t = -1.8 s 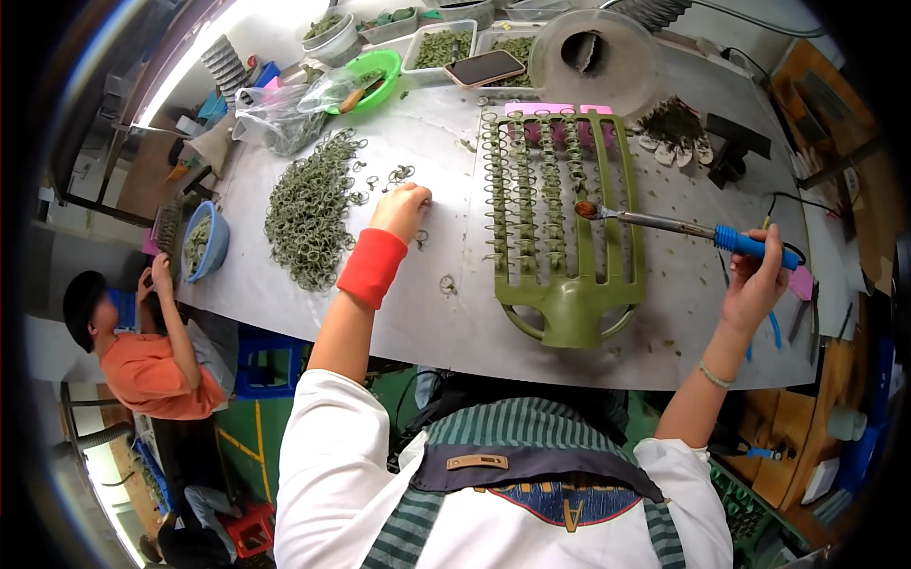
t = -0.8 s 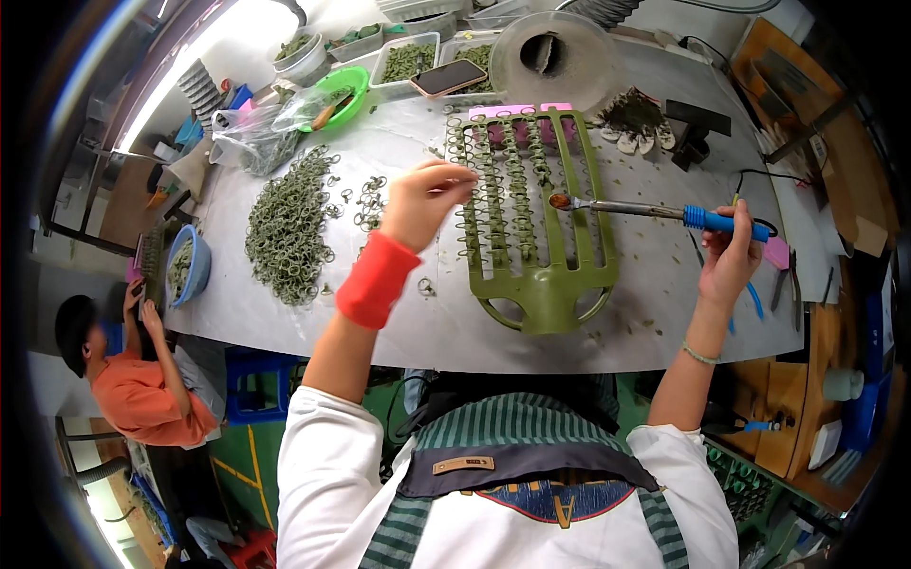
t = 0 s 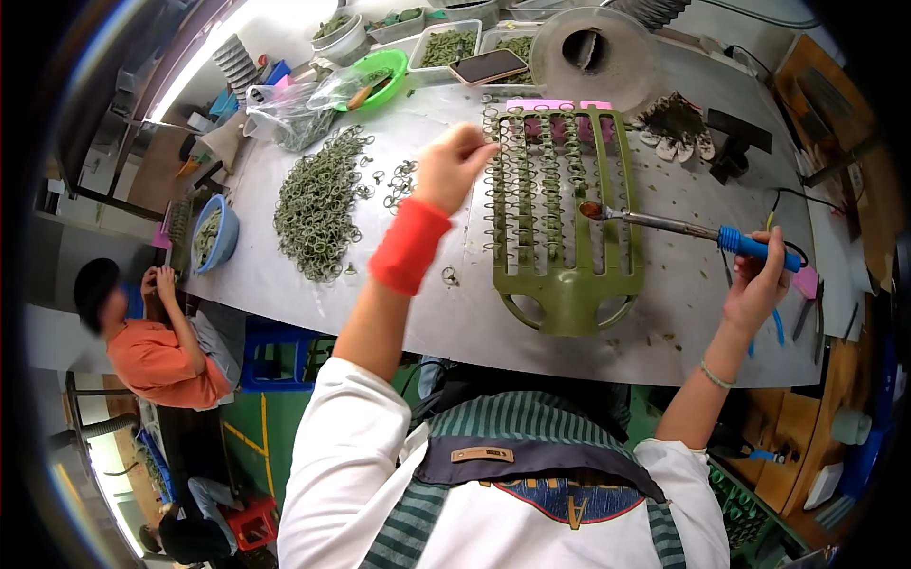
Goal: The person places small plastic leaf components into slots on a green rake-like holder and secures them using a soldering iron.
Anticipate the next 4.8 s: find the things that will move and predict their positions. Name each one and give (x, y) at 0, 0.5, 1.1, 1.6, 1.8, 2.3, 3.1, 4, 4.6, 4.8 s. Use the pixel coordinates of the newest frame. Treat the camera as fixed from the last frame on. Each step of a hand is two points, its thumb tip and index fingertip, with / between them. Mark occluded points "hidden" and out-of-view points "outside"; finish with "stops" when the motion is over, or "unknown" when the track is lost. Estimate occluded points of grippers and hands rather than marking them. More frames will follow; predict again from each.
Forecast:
blue-handled soldering iron: (693, 230) (693, 234) (686, 228) (690, 235) (688, 234) (694, 235) (690, 248) (688, 246) (693, 257) (695, 257)
small green plastic leaf ring: hidden (470, 193) (581, 199) hidden hidden hidden hidden hidden hidden hidden
small green plastic leaf ring: hidden hidden hidden hidden (401, 172) (569, 195) hidden hidden hidden hidden
left hand: (500, 158)/(489, 158) (467, 201)/(468, 193) (577, 197)/(580, 189) (418, 195)/(418, 187) (412, 187)/(413, 182) (552, 202)/(558, 194) (420, 196)/(407, 197) (577, 218)/(580, 212) (436, 178)/(428, 173) (410, 192)/(401, 188)
right hand: (778, 235)/(758, 240) (777, 238)/(757, 243) (768, 232)/(749, 236) (776, 237)/(756, 241) (776, 236)/(755, 240) (776, 240)/(757, 243) (777, 246)/(756, 254) (767, 246)/(748, 251) (781, 254)/(759, 262) (783, 256)/(761, 264)

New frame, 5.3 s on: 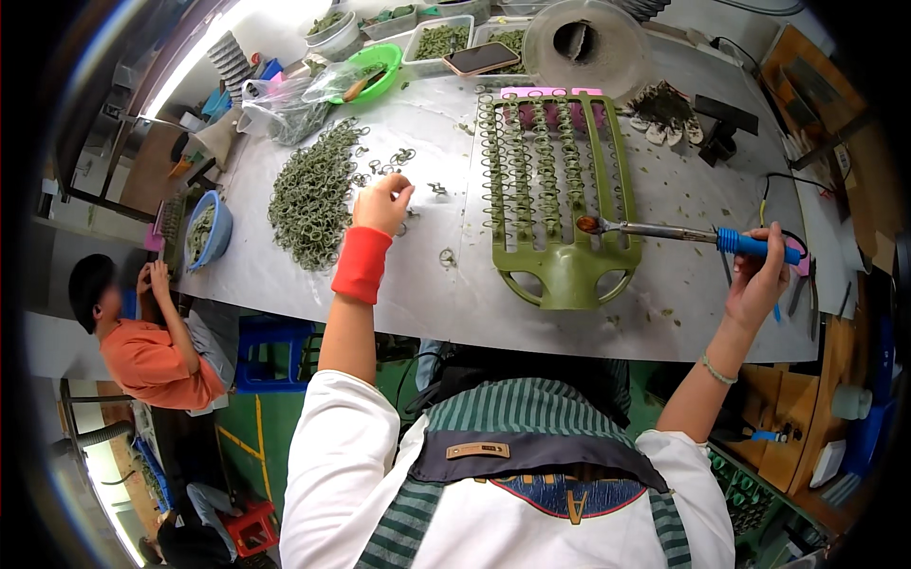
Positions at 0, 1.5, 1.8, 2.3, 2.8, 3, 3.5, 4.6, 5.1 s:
blue-handled soldering iron: (692, 235) (681, 230) (694, 242) (699, 247) (695, 247) (686, 241) (700, 256) (673, 128) (693, 156)
small green plastic leaf ring: (397, 193) (579, 214) hidden hidden hidden hidden hidden hidden hidden
small green plastic leaf ring: hidden hidden hidden (446, 185) (569, 217) (586, 228) hidden hidden hidden
small green plastic leaf ring: hidden hidden hidden hidden (527, 232) hidden hidden (588, 103) hidden
left hand: (412, 184)/(407, 184) (573, 210)/(577, 203) (477, 169)/(467, 164) (438, 183)/(445, 178) (555, 223)/(565, 214) (580, 225)/(586, 218) (515, 197)/(504, 195) (584, 102)/(585, 96) (406, 142)/(395, 139)
right hand: (779, 229)/(757, 239) (759, 225)/(741, 233) (778, 235)/(757, 245) (784, 240)/(762, 250) (775, 240)/(757, 247) (764, 236)/(746, 242) (781, 247)/(761, 255) (738, 134)/(721, 137) (767, 159)/(752, 162)

